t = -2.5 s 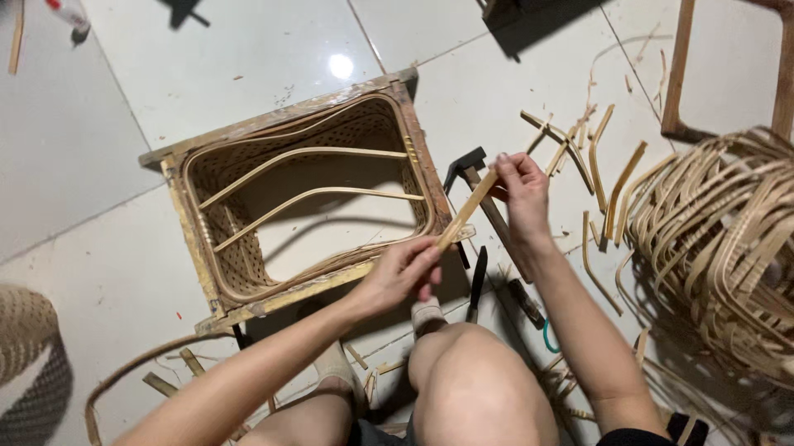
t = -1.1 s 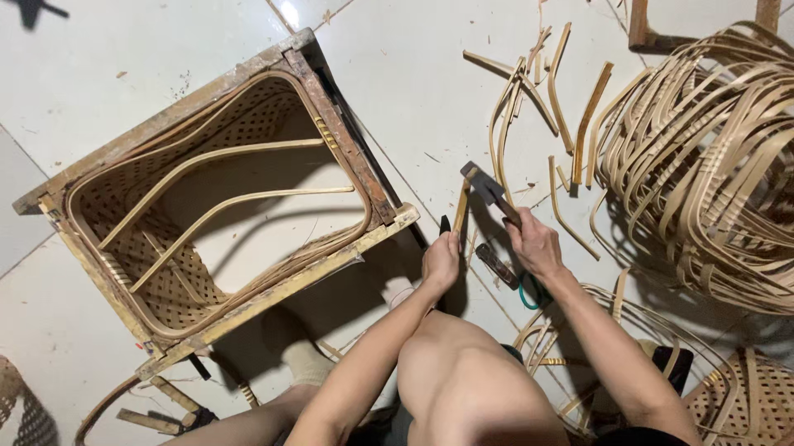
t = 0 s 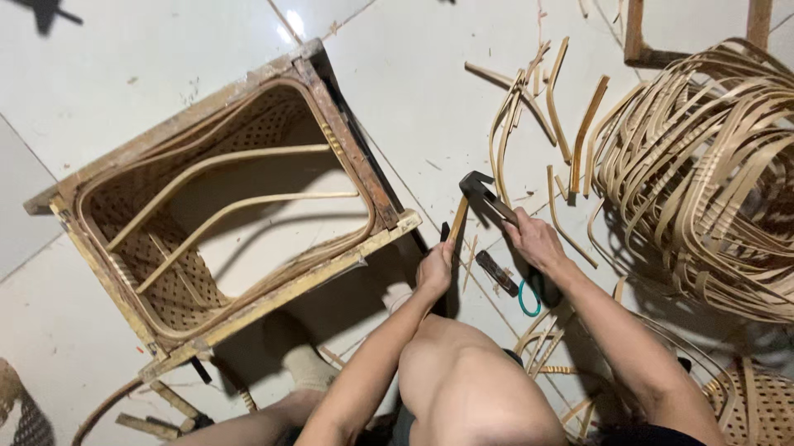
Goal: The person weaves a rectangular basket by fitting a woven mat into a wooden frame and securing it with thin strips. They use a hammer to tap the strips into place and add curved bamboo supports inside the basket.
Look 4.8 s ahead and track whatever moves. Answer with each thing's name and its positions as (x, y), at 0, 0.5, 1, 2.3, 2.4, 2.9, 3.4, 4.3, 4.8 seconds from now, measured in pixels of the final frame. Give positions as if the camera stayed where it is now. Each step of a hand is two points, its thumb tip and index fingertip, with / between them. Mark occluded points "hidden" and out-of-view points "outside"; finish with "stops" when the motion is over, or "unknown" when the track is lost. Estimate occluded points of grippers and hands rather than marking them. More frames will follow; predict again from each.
hammer with wooden handle: (496, 204) (500, 203) (498, 207) (444, 165) stops
curved bamboo strip: (458, 223) (458, 221) (457, 221) (507, 197) (471, 174) (258, 180) (295, 178) stops
left hand: (450, 239)/(451, 252) (452, 239)/(450, 245) (449, 239)/(449, 249) (497, 232)/(512, 236) (474, 199)/(474, 186) (352, 261)/(312, 223) (356, 272)/(334, 240) (243, 103)/(247, 98) (249, 100)/(244, 99)
right hand: (507, 221)/(515, 214) (507, 226)/(516, 217) (512, 221)/(519, 218) (518, 176)/(511, 182) (554, 134)/(509, 121) (258, 23)/(259, 36) (282, 88)/(288, 99) (271, 99)/(289, 113) (278, 101)/(289, 108)

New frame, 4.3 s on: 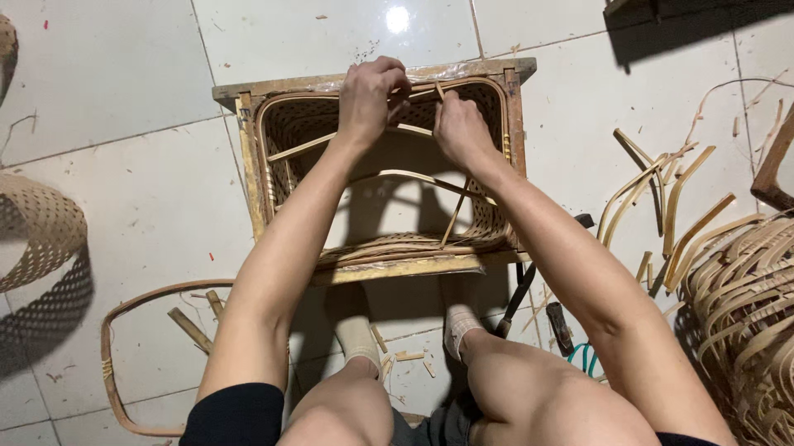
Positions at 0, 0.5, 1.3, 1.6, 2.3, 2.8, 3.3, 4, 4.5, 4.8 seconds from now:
curved bamboo strip: (614, 201) (614, 201) (614, 201) (609, 206) (455, 177) (439, 183) (439, 184) (437, 185) (427, 198) (431, 170)
curved bamboo strip: (649, 165) (649, 165) (649, 165) (649, 165) (649, 165) (649, 165) (649, 165) (649, 165) (649, 165) (634, 156)
left hand: (399, 85)/(405, 82) (405, 84)/(404, 82) (402, 291)/(383, 249) (398, 293)/(384, 253) (410, 284)/(394, 249) (415, 285)/(397, 253) (377, 86)/(388, 75) (384, 95)/(382, 87) (357, 97)/(369, 93) (329, 104)/(333, 101)
right hand: (435, 95)/(440, 113) (440, 99)/(441, 108) (607, 108)/(605, 100) (620, 166)/(656, 163) (454, 72)/(439, 85) (424, 105)/(421, 122) (421, 110)/(425, 124) (407, 112)/(415, 124) (431, 136)/(426, 123) (632, 146)/(648, 119)

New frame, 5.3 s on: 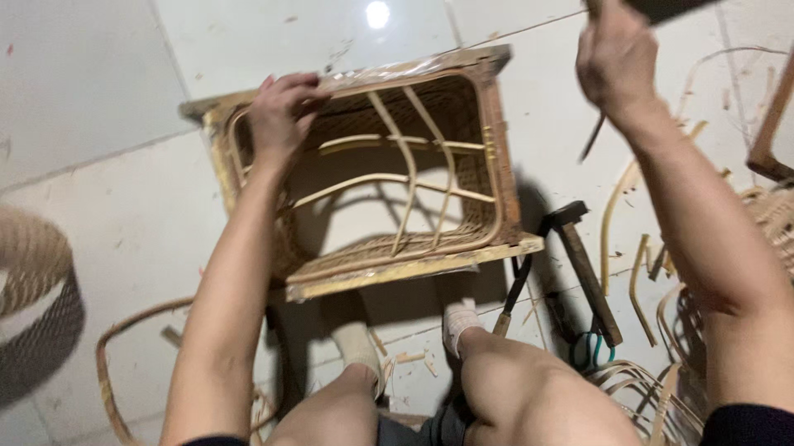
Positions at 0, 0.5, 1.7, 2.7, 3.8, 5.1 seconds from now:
hammer with wooden handle: (583, 266) (583, 266) (583, 266) (583, 266) (583, 266) (592, 209)
curved bamboo strip: (602, 111) (376, 179) (372, 162) stops
curved bamboo strip: (671, 172) (671, 172) (671, 172) (666, 85) (355, 181) (333, 170)
left hand: (319, 107)/(325, 93) (347, 91)/(343, 83) (279, 107)/(287, 106) (297, 101)/(292, 94) (308, 100)/(307, 86) (284, 247)/(263, 205)
right hand: (594, 20)/(590, 5) (369, 83)/(363, 92) (564, 126)/(558, 116) (668, 7)/(652, 0) (307, 103)/(321, 109) (586, 215)/(602, 209)

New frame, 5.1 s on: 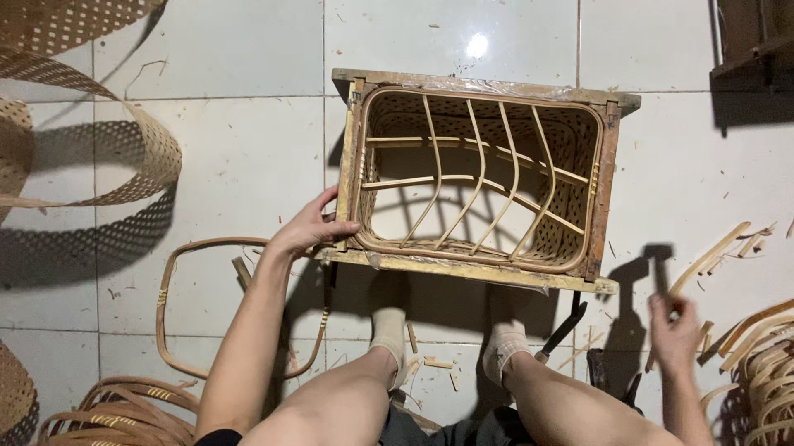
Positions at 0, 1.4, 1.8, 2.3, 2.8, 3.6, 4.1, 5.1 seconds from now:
hammer with wooden handle: (661, 287) (481, 118) (628, 158) (619, 294) (555, 304) (645, 307) (646, 329) (646, 329)
wooden frame with woven basket: (478, 180) (472, 181) (472, 181) (472, 181) (472, 181) (472, 181) (382, 127) (285, 32)
left hand: (356, 229)/(344, 187) (403, 132)/(397, 73) (403, 129)/(426, 82) (412, 277)/(436, 252) (419, 261)/(447, 238) (412, 266)/(439, 243) (310, 214)/(326, 176) (405, 185)/(410, 143)
right hand: (651, 292)/(669, 291) (516, 155)/(501, 106) (624, 182)/(651, 139) (610, 316)/(638, 283) (561, 328)/(568, 293) (611, 299)/(617, 279) (455, 259)/(484, 225) (710, 112)/(727, 93)

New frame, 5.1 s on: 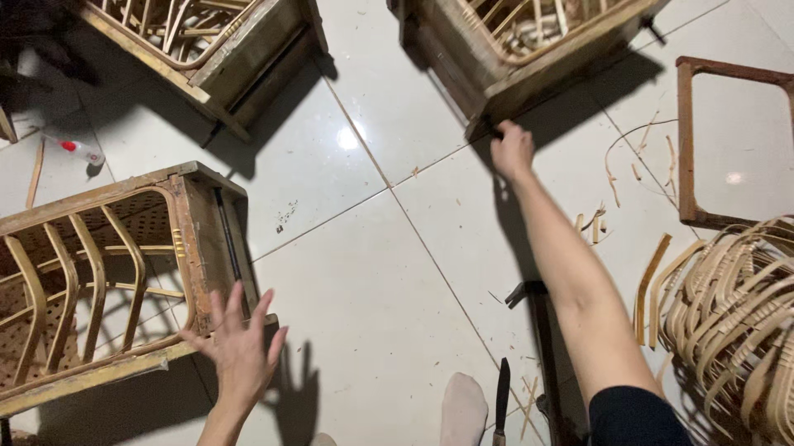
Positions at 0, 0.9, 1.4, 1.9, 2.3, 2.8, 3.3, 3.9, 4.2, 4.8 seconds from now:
wooden frame with woven basket: (527, 43) (451, 290) (406, 371) (415, 339) (398, 348) (392, 358) (400, 357) (400, 364) (398, 362) (393, 365)
bunch of bamboo strips: (527, 19) (527, 19) (426, 267) (420, 268) (415, 293) (413, 274) (421, 261) (417, 226) (418, 211) (430, 306)
left hand: (289, 330)/(271, 293) (351, 307)/(386, 293) (371, 412)/(370, 367) (339, 348)/(319, 304) (348, 383)/(323, 348) (348, 349)/(316, 316) (343, 337)/(314, 315) (342, 324)/(314, 308) (340, 325)/(316, 310) (346, 327)/(320, 310)
right hand: (494, 140)/(497, 120) (500, 380)/(486, 367) (352, 347)/(367, 336) (324, 354)/(354, 340) (340, 387)/(367, 369) (340, 359)/(365, 346) (351, 323)/(359, 307) (357, 288)/(356, 279) (356, 275)/(337, 259) (376, 319)/(370, 315)

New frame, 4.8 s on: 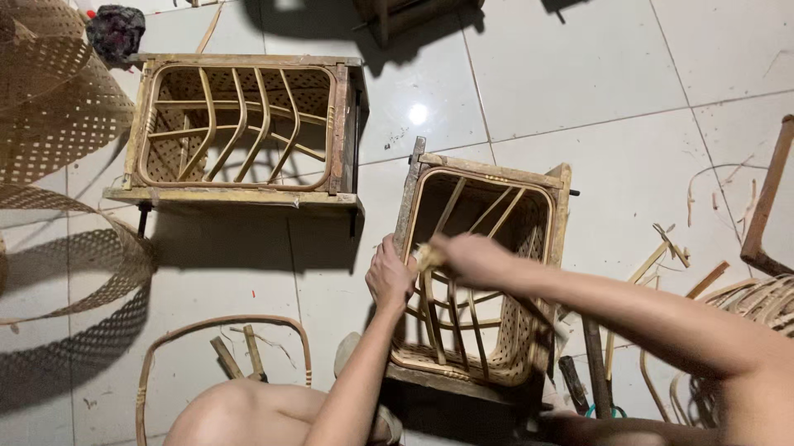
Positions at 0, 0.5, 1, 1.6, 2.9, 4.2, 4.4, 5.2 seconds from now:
bunch of bamboo strips: (478, 273) (497, 247) (512, 260) (508, 260) (526, 282) (521, 285) (523, 283) (491, 246)
right hand: (445, 256)/(441, 251) (505, 198)/(509, 210) (511, 199)/(514, 203) (503, 204)/(498, 214) (506, 230)/(507, 246) (503, 238)/(506, 249) (507, 241)/(513, 254) (453, 187)/(463, 196)

